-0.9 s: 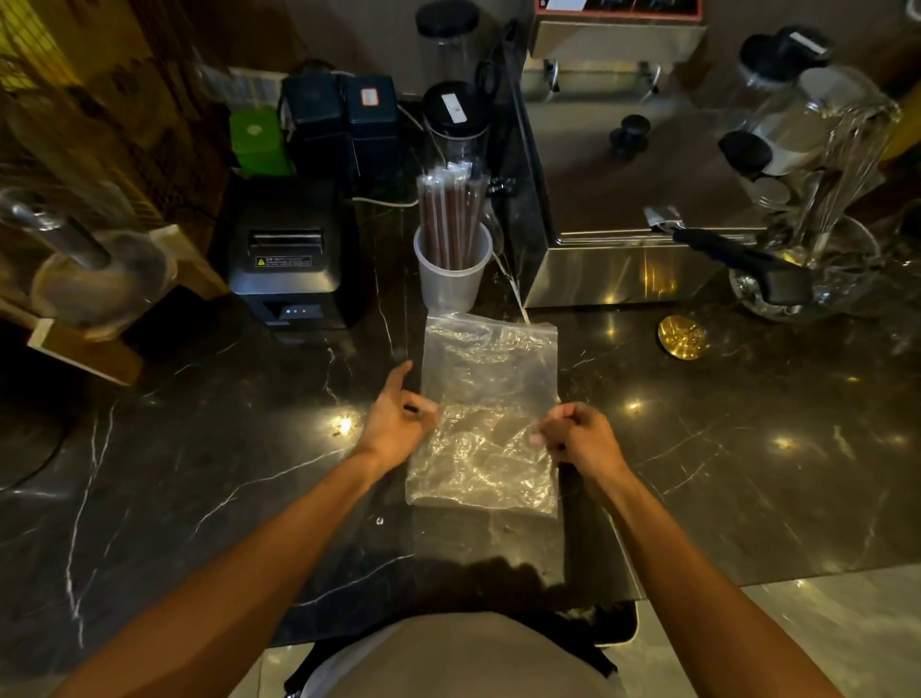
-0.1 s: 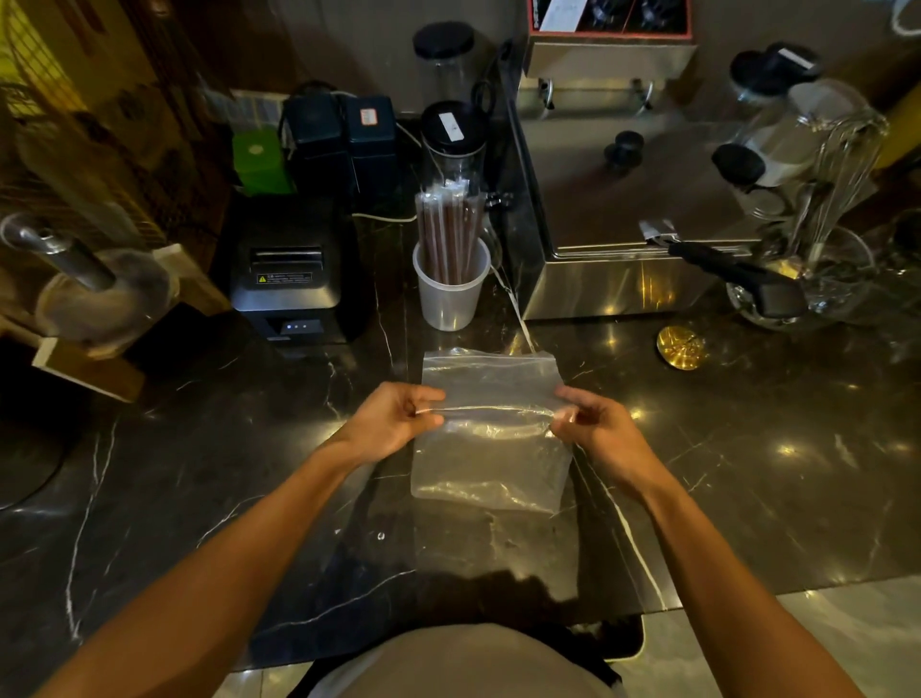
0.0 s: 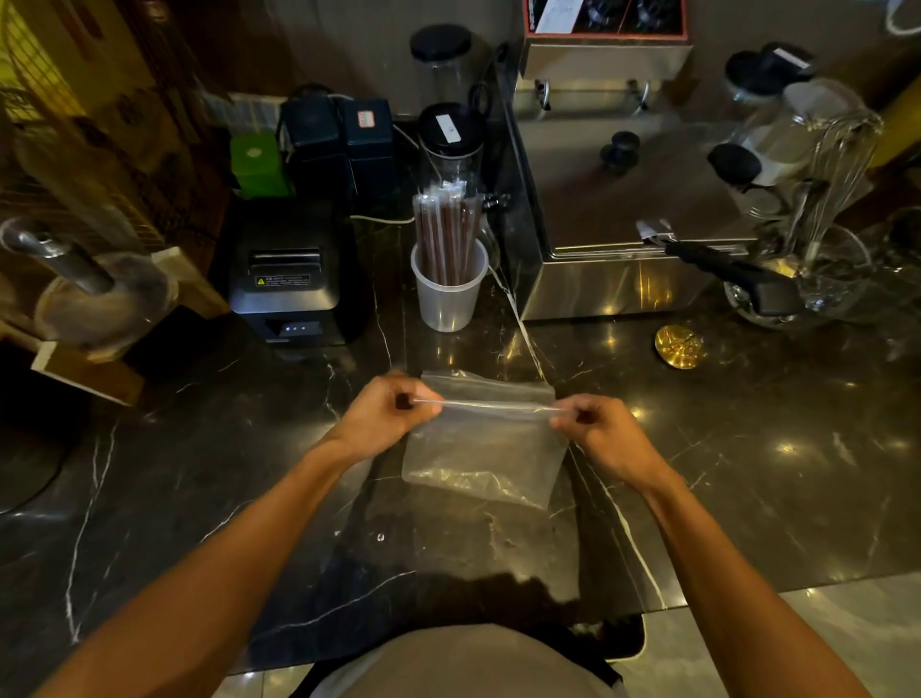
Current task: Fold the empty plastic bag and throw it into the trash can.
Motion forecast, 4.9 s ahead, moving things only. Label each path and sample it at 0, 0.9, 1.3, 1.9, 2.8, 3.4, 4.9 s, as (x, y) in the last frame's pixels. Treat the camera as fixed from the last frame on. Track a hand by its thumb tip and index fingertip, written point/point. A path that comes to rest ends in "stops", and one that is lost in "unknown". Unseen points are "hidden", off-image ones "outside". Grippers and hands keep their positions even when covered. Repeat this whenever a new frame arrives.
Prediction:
clear plastic bag: (485, 438) (485, 435) (500, 418) (479, 405) (481, 438) (516, 448) (705, 678)
left hand: (436, 412)/(443, 406) (457, 418)/(460, 399) (446, 373)/(456, 368) (449, 395)/(456, 388) (439, 406)/(451, 407) (468, 399)/(486, 385) (700, 668)/(683, 653)
right hand: (553, 420)/(544, 411) (526, 425)/(543, 392) (519, 411)/(514, 405) (510, 402)/(504, 406) (531, 419)/(520, 417) (549, 463)/(542, 460) outside

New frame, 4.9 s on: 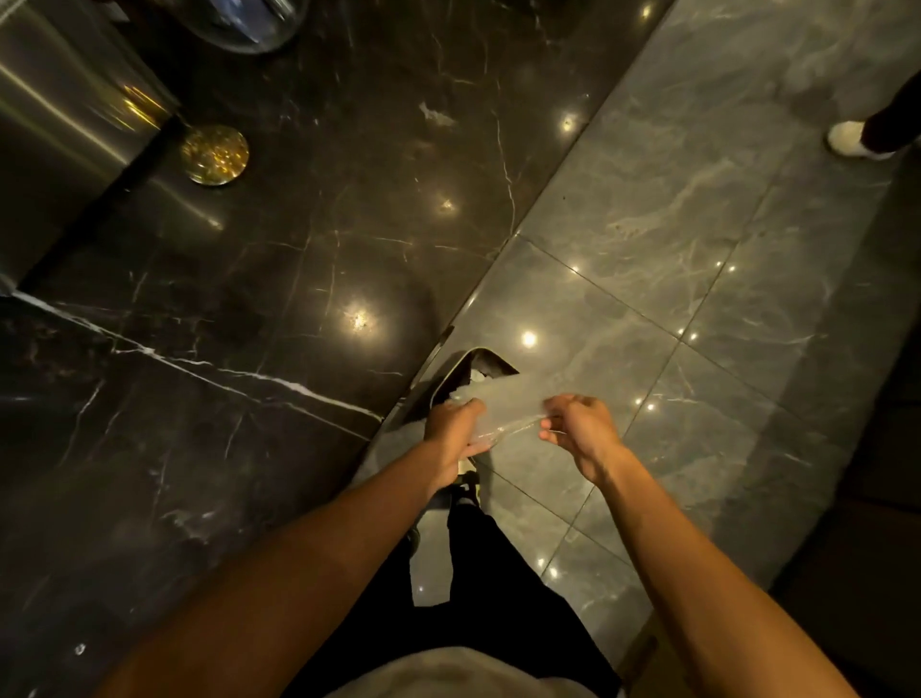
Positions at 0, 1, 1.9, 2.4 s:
clear plastic bag: (502, 406) (479, 386) (413, 475) hidden
left hand: (483, 410)/(478, 405) (474, 405)/(470, 412) (394, 364)/(391, 369) outside
right hand: (545, 407)/(540, 406) (521, 393)/(518, 399) (404, 319)/(411, 312) outside

